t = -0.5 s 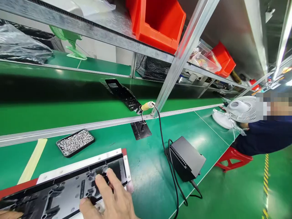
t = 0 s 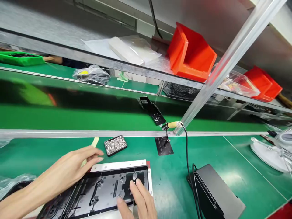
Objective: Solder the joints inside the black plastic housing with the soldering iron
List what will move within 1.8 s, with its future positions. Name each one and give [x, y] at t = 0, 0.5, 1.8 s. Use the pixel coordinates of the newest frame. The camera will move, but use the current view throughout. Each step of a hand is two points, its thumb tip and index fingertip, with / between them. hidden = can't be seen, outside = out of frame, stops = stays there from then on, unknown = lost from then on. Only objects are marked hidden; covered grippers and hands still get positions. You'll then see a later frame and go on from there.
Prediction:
yellow-handled soldering iron: [172, 125] [172, 125] [186, 127]
left hand: [100, 158]/[100, 158] [122, 142]/[119, 148] [118, 195]/[119, 203]
right hand: [127, 204]/[121, 200] [157, 190]/[148, 182] [191, 121]/[188, 121]

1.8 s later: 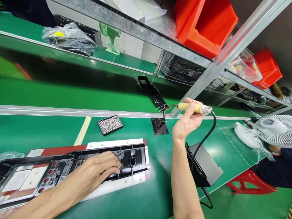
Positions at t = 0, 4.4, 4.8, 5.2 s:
yellow-handled soldering iron: [187, 107] [132, 162] [126, 164] [126, 164]
left hand: [118, 167]/[119, 172] [125, 123]/[119, 126] [116, 126]/[119, 129] [123, 149]/[122, 157]
right hand: [195, 102]/[190, 102] [135, 148]/[124, 161] [133, 145]/[125, 161] [134, 145]/[127, 162]

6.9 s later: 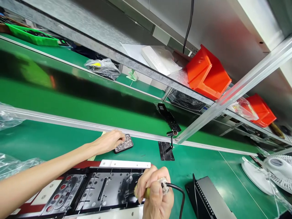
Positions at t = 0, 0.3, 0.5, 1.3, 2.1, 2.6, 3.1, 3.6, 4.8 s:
right hand: [156, 179]/[144, 190] [155, 181]/[144, 192] [156, 177]/[145, 190] [154, 176]/[145, 191] [155, 177]/[145, 192] [155, 178]/[145, 194] [156, 182]/[144, 193] [155, 180]/[146, 194] [156, 181]/[146, 198]

